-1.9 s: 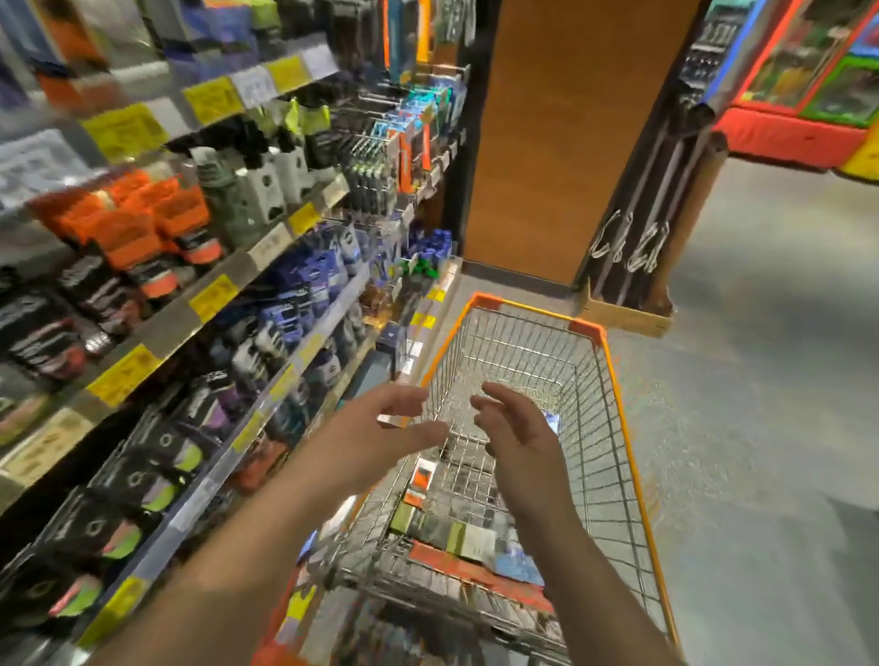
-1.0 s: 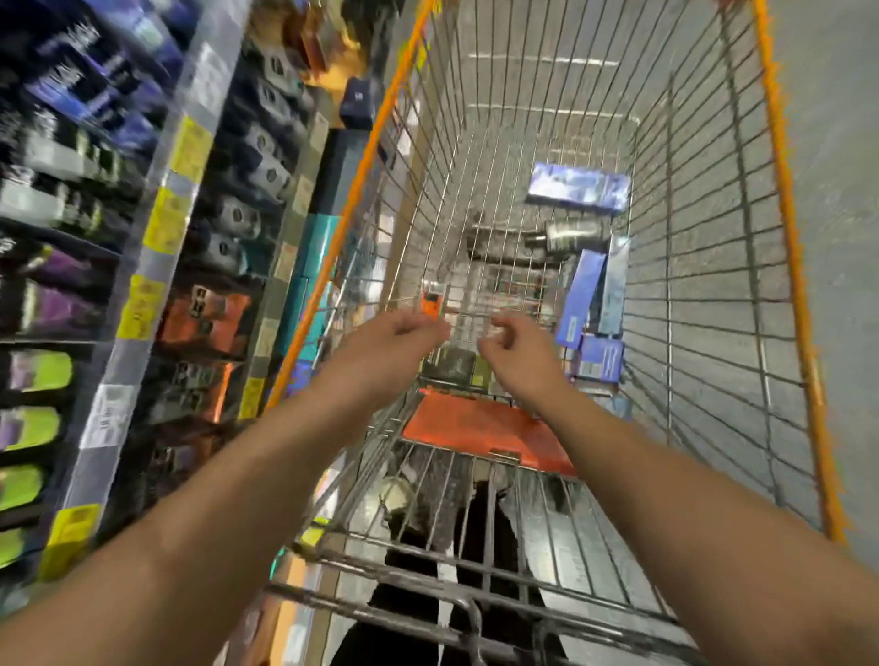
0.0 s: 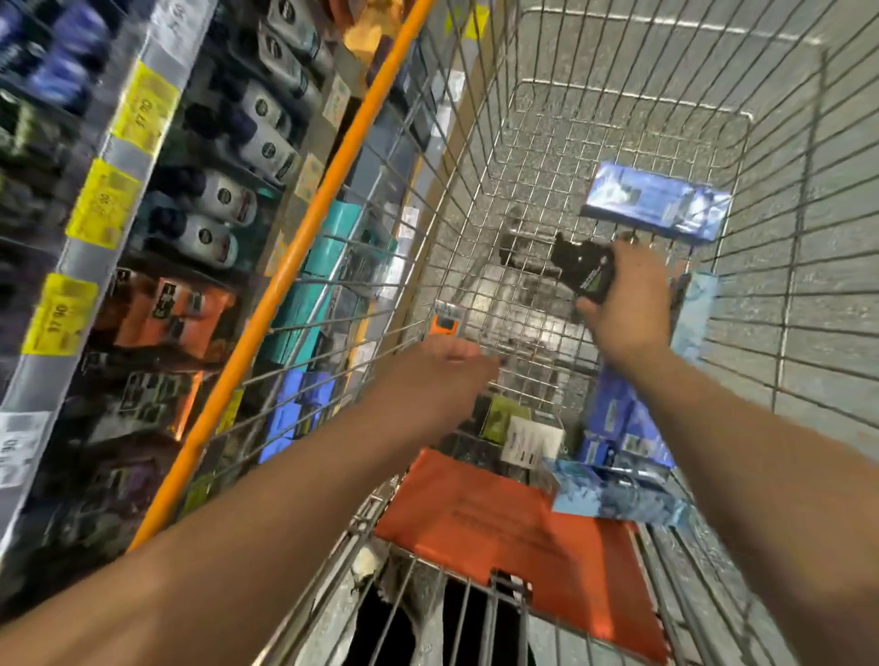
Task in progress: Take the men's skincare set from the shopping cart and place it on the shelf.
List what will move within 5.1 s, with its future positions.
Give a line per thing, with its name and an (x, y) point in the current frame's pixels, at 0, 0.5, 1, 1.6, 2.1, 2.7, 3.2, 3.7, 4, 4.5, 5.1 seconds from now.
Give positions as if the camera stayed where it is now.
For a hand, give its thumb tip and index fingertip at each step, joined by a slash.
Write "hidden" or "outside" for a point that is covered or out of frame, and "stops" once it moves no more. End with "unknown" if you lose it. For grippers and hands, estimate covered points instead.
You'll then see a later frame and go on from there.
black Mentholatum pump bottle: (591, 271) (373, 275) hidden hidden hidden hidden hidden hidden hidden hidden hidden
left hand: (496, 356)/(492, 359) (377, 233)/(410, 215) unknown
right hand: (577, 303)/(605, 255) (476, 239)/(451, 219) unknown

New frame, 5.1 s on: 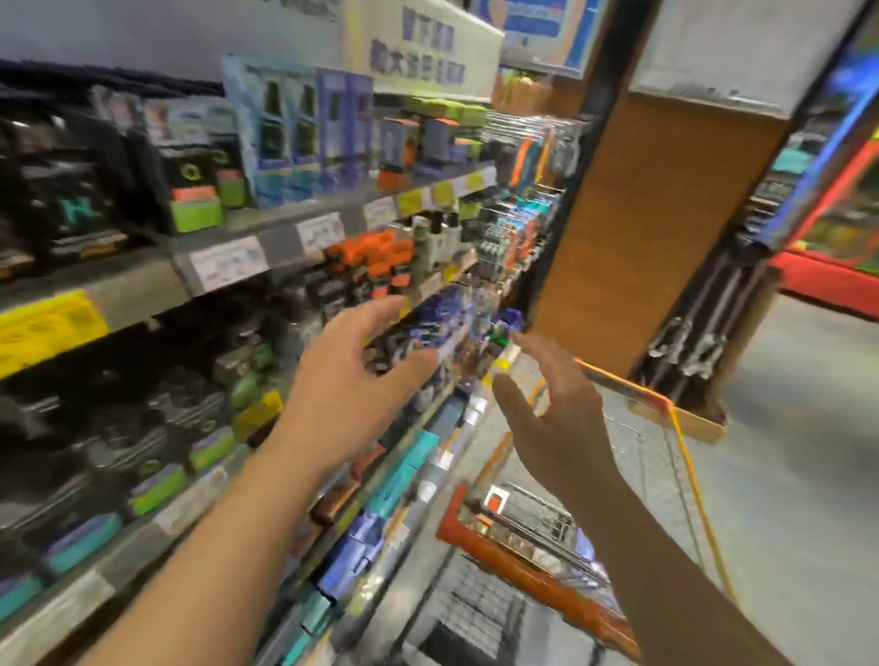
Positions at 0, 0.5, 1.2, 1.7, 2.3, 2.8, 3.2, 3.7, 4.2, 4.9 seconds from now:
orange-trimmed wire shopping cart: (584, 515) (584, 515) (605, 478) (601, 430) (601, 396) (611, 386) (616, 388) (608, 378) stops
left hand: (432, 354)/(409, 300) (601, 550)/(564, 512) (590, 526)/(566, 488) (589, 462)/(568, 436) (591, 416)/(576, 395) (604, 399)/(589, 403) (594, 395)/(596, 399) (611, 374)/(580, 381) (608, 370)/(591, 377) (593, 384)/(585, 393)
right hand: (499, 369)/(506, 331) (668, 581)/(687, 562) (656, 565)/(676, 545) (645, 494)/(658, 484) (641, 440)/(653, 435) (651, 426)/(661, 423) (647, 424)/(659, 423) (652, 410)/(655, 419) (632, 408)/(636, 415) (578, 449)/(587, 457)

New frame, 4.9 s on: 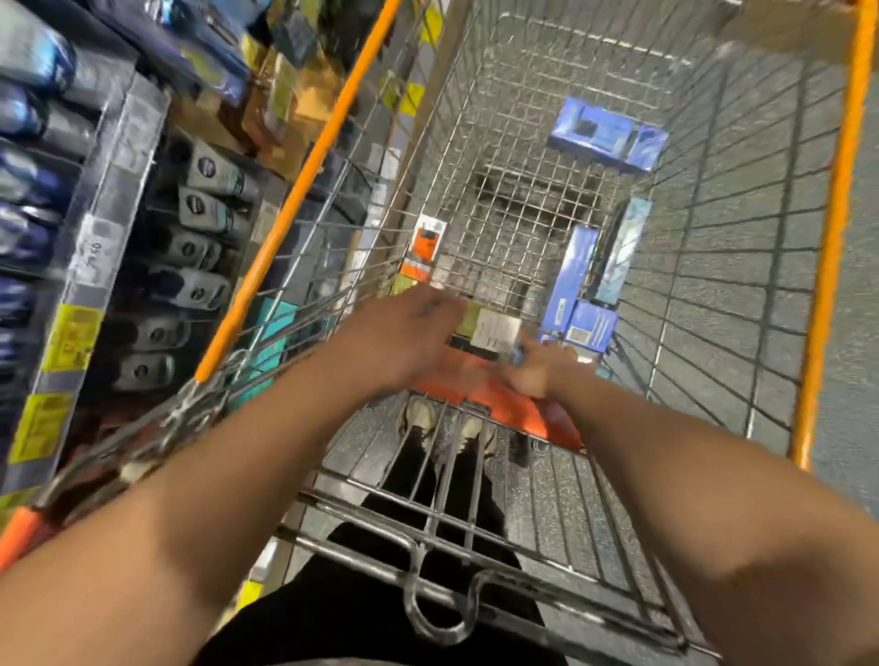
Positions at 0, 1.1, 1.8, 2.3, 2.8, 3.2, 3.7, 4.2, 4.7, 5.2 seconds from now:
light blue Mentholatum box: (522, 356) (451, 336) hidden hidden hidden hidden hidden hidden hidden hidden
left hand: (465, 297)/(460, 298) (314, 269)/(349, 236) unknown
right hand: (484, 362)/(522, 334) (499, 54)/(400, 214) unknown

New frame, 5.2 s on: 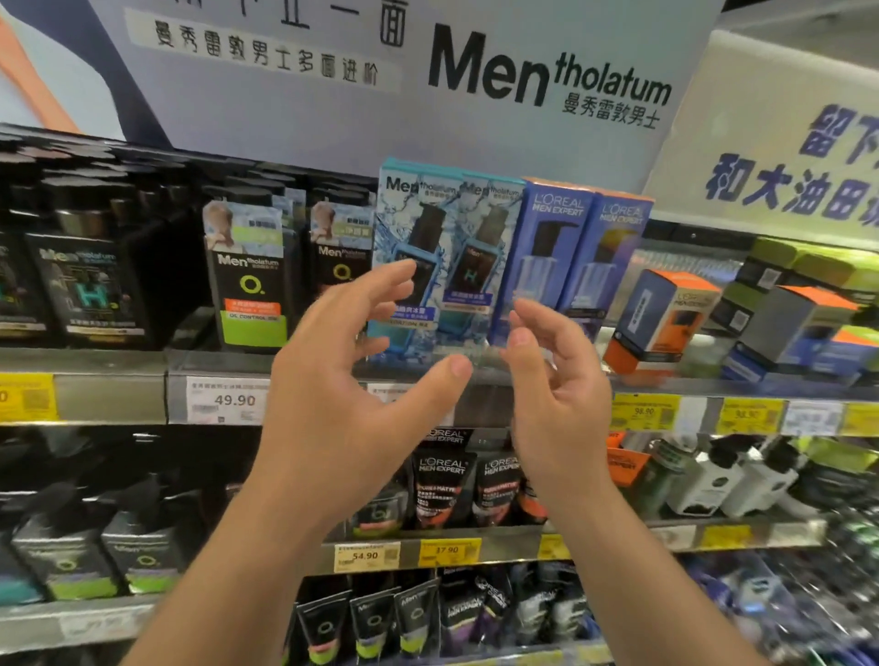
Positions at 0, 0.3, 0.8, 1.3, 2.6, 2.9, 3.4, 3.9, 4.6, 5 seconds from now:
left hand: (456, 357)/(413, 261) (607, 432)/(580, 310) outside outside outside outside outside outside outside outside
right hand: (522, 324)/(518, 299) (664, 379)/(635, 348) outside outside outside outside outside outside outside outside

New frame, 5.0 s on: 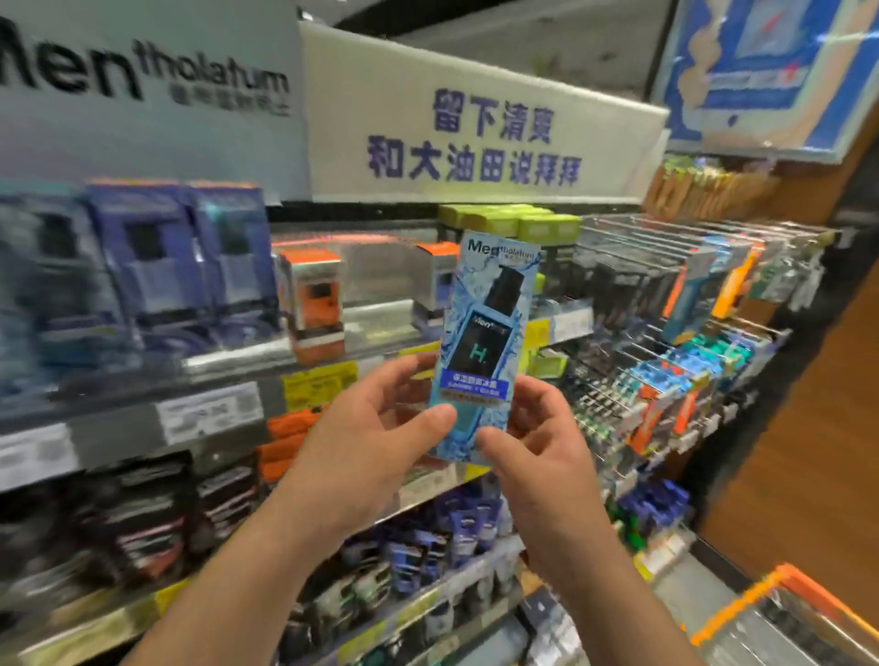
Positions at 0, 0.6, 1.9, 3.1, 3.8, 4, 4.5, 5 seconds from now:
light blue Mentholatum box: (482, 347) (142, 260) (56, 292) (43, 291) stops
left hand: (447, 413)/(450, 366) (132, 337)/(107, 280) outside outside (381, 448)/(342, 363) (542, 505)/(502, 417) outside/(759, 610) outside
right hand: (478, 435)/(491, 385) (172, 326)/(196, 293) (69, 338)/(110, 308) (115, 337)/(124, 303) (445, 431)/(439, 400) (587, 498)/(579, 464) outside outside

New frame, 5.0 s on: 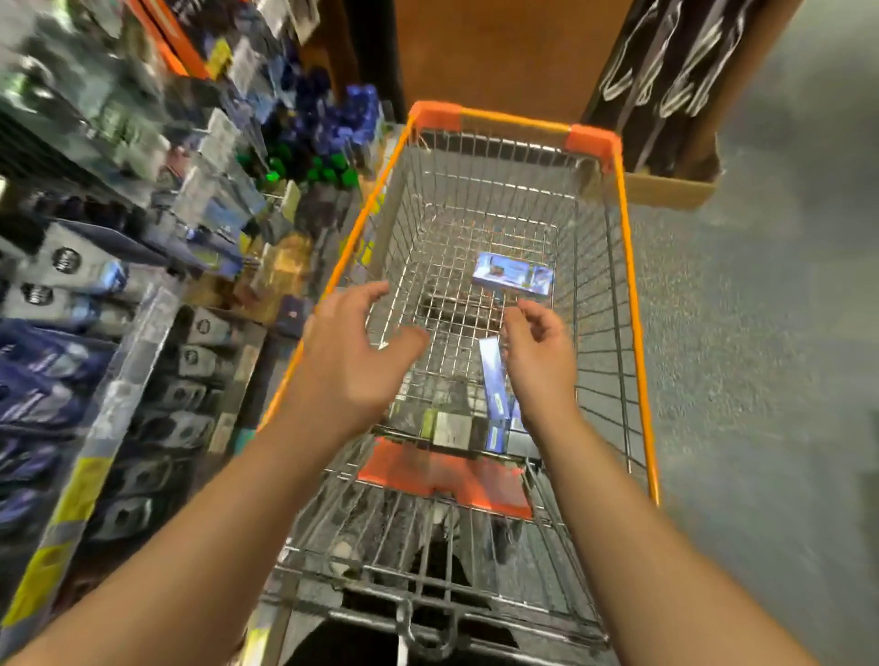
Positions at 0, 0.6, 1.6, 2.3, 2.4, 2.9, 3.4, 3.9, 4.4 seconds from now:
blue L'Oreal Men Expert box: (493, 380) (492, 367) (478, 354) (215, 272) outside hidden hidden hidden hidden
left hand: (421, 328)/(389, 283) (448, 337)/(428, 317) (400, 346)/(399, 353) (186, 327)/(194, 278) (57, 322)/(67, 252) unknown
right hand: (509, 313)/(514, 307) (481, 394)/(510, 388) (468, 374)/(477, 390) (224, 332)/(291, 301) (48, 367)/(139, 273) unknown

